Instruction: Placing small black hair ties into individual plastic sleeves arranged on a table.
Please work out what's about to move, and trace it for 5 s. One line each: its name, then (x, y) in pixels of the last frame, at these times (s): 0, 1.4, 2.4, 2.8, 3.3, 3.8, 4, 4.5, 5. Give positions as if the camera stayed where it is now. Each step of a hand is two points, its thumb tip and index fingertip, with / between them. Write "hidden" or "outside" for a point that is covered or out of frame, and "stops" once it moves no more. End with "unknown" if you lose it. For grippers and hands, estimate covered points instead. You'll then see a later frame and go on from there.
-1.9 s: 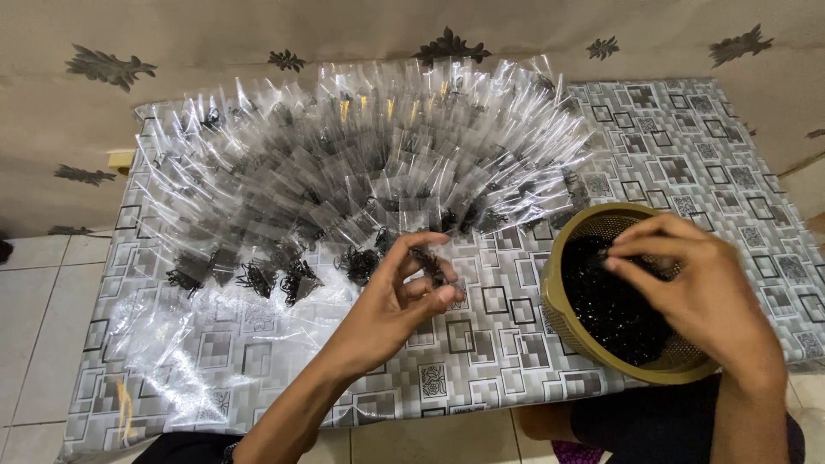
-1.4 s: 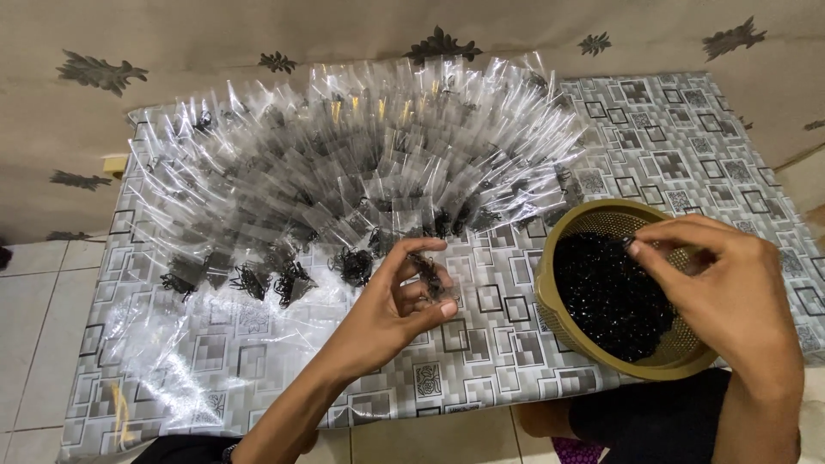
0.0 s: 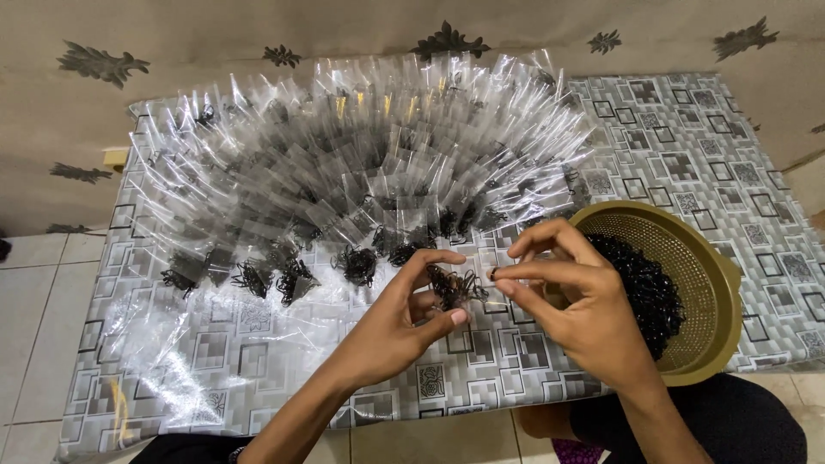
clear plastic sleeve: (456, 286) (442, 280) (432, 279) (419, 293) (379, 305) (370, 274) (378, 258) (400, 241) (394, 233)
pinch of black hair ties: (490, 275) (434, 280) hidden hidden hidden hidden hidden hidden hidden
left hand: (466, 312)/(465, 264) (455, 294)/(463, 270) (430, 294)/(440, 271) (416, 303)/(427, 275) (378, 320)/(389, 294) (361, 288)/(369, 273) (337, 274)/(340, 247) (348, 311)/(350, 276) (351, 277)/(346, 246)
right hand: (502, 289)/(492, 271) (492, 282)/(447, 283) (447, 287)/(432, 277) (426, 292)/(418, 285) (393, 311)/(383, 295) (390, 290)/(397, 239) (401, 265)/(407, 240) (417, 247)/(420, 233) (412, 234)/(416, 218)

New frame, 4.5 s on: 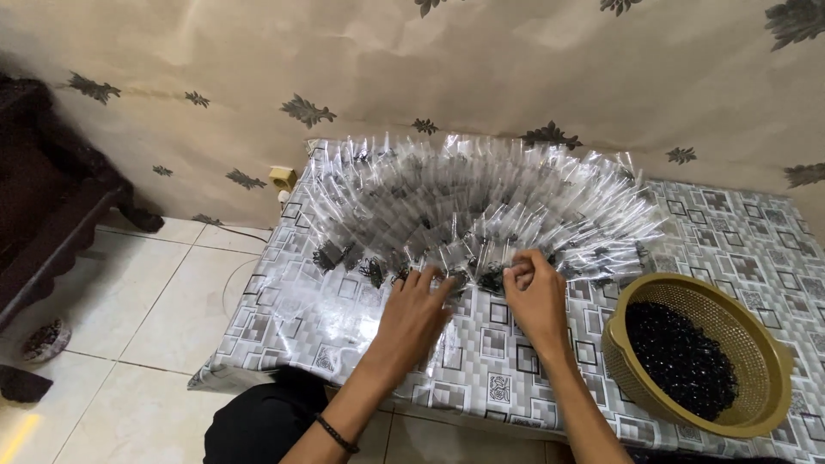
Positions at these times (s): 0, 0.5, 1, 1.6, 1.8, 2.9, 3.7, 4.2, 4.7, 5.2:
clear plastic sleeve: hidden hidden hidden hidden hidden (514, 270) (525, 271) (523, 272) (530, 271) (535, 271)
left hand: (445, 309)/(451, 283) (447, 287)/(450, 262) (422, 296)/(452, 270) (348, 365)/(371, 342) (331, 334)/(355, 302) (516, 266)/(509, 273) (517, 273)/(510, 246) (518, 274)/(515, 264) (513, 265)/(520, 256) (524, 285)/(526, 261)
right hand: (505, 276)/(508, 266) (503, 264)/(509, 253) (494, 260)/(512, 242) (590, 288)/(590, 268) (702, 302)/(709, 304) (534, 286)/(531, 265) (542, 281)/(535, 277) (540, 287)/(535, 279) (550, 277)/(544, 266) (553, 274)/(548, 280)

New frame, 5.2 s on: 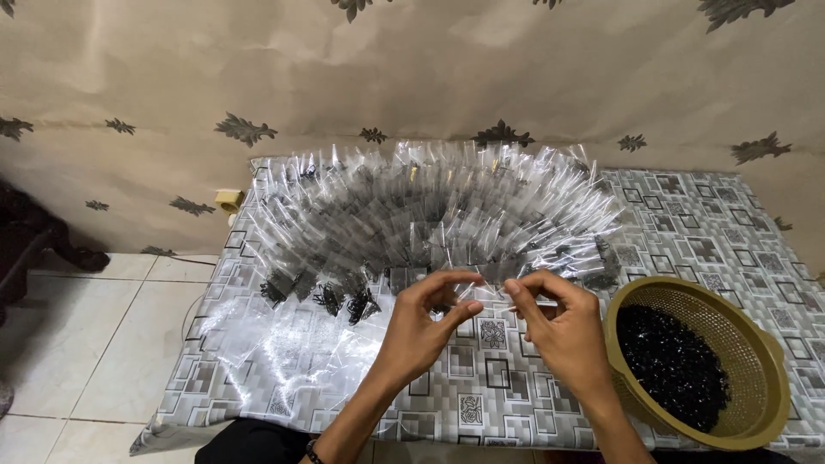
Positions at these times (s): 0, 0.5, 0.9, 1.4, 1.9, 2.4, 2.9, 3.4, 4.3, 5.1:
clear plastic sleeve: (491, 287) (495, 282) (489, 283) (489, 285) (488, 298) (490, 305) (498, 322) (495, 324) (483, 313) (484, 312)
left hand: (480, 304)/(480, 277) (479, 302)/(480, 282) (471, 296)/(475, 286) (481, 303)/(480, 277) (486, 314)/(487, 278) (489, 317)/(496, 288) (484, 312)/(491, 292) (492, 320)/(497, 295) (478, 303)/(484, 288) (489, 314)/(495, 297)
right hand: (509, 289)/(506, 295) (510, 292)/(528, 277) (505, 298)/(512, 275) (504, 296)/(515, 289) (484, 329)/(460, 298) (493, 332)/(464, 308) (519, 320)/(476, 303) (520, 315)/(483, 315) (529, 293)/(460, 312) (486, 340)/(471, 313)

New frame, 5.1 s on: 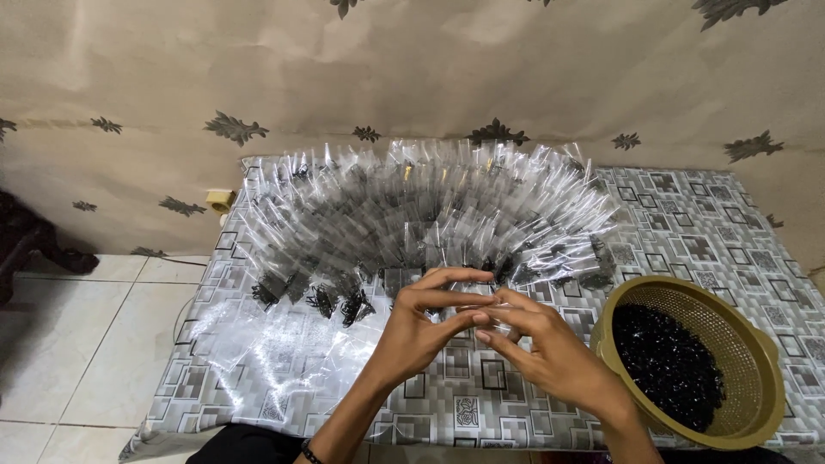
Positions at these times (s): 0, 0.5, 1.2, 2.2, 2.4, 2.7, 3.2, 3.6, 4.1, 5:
clear plastic sleeve: (481, 313) (462, 278) (447, 282) (475, 295) (492, 307) (494, 313) (499, 320) (493, 312) (463, 291) (492, 304)
pinch of black hair ties: hidden hidden (626, 337) (610, 286) (531, 294) (509, 310) (512, 317) (505, 305) hidden hidden
single black hair tie: hidden hidden hidden hidden hidden hidden (518, 341) (520, 366) (520, 366) (512, 303)
left hand: (486, 315)/(492, 298) (451, 277)/(461, 270) (439, 275)/(452, 267) (465, 297)/(471, 290) (483, 310)/(489, 301) (486, 311)/(495, 305) (494, 320)/(502, 312) (485, 312)/(491, 304) (459, 289)/(468, 284) (479, 310)/(485, 302)
right hand: (483, 341)/(467, 314) (545, 309)/(528, 287) (631, 350)/(623, 339) (623, 302)/(623, 277) (545, 311)/(541, 290) (519, 326)/(509, 301) (515, 333)/(513, 306) (519, 312)/(524, 300) (530, 364)/(517, 335) (517, 312)/(514, 297)

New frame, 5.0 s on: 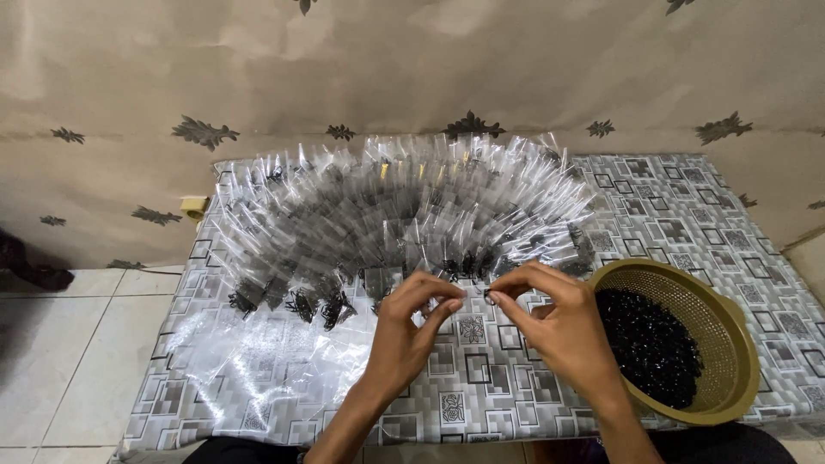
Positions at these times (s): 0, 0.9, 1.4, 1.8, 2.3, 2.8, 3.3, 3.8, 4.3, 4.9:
clear plastic sleeve: (470, 298) (473, 297) (442, 285) (441, 285) (446, 292) (451, 296) (464, 303) (468, 306) (471, 309) (470, 299)
pinch of black hair ties: hidden hidden hidden (600, 321) (629, 315) (638, 298) (511, 287) (485, 304) (480, 307) (471, 306)
left hand: (458, 305)/(464, 296) (455, 303)/(464, 297) (432, 282)/(440, 277) (434, 283)/(440, 279) (444, 289)/(449, 286) (446, 296)/(451, 288) (458, 305)/(462, 296) (460, 307)/(466, 299) (459, 306)/(465, 299) (465, 313)/(470, 284)
right hand: (496, 305)/(492, 289) (499, 300)/(491, 295) (601, 331)/(594, 303) (604, 330)/(599, 313) (631, 329)/(627, 310) (642, 308)/(643, 298) (525, 301)/(520, 284) (493, 315)/(484, 293) (495, 310)/(485, 292) (485, 301)/(487, 291)

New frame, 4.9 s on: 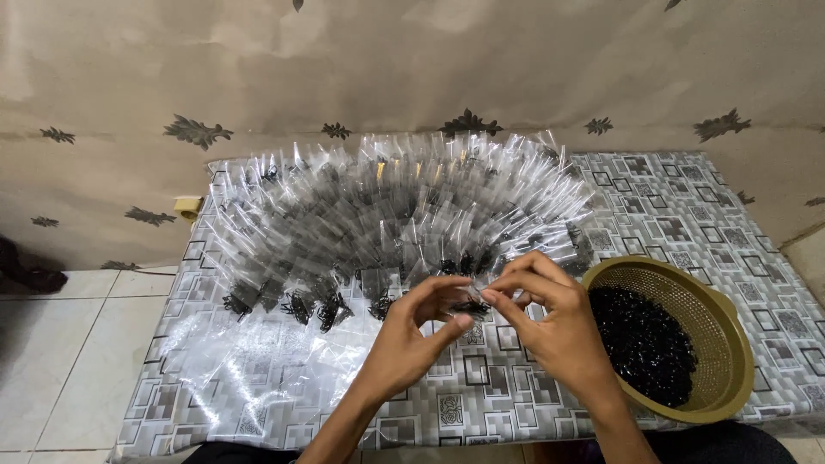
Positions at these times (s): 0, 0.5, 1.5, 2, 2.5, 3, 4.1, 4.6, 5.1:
clear plastic sleeve: (469, 300) (467, 303) (472, 303) (456, 300) (464, 297) (442, 278) (463, 307) (460, 311) (470, 317)
pinch of black hair ties: (470, 308) (467, 311) (470, 312) (453, 303) hidden hidden hidden hidden hidden
pinch of black hair ties: hidden hidden hidden hidden hidden hidden (639, 308) (643, 291) (523, 299)
left hand: (465, 315)/(470, 285) (461, 306)/(462, 286) (467, 313)/(466, 293) (473, 316)/(460, 262) (465, 308)/(476, 274) (439, 288)/(440, 281) (464, 309)/(467, 301) (464, 312)/(467, 301) (470, 322)/(474, 311)
right hand: (485, 302)/(486, 292) (497, 290)/(480, 308) (501, 291)/(470, 304) (477, 309)/(467, 303) (486, 303)/(461, 308) (603, 308)/(598, 284) (641, 317)/(640, 302) (647, 299)/(649, 287) (538, 312)/(527, 307)

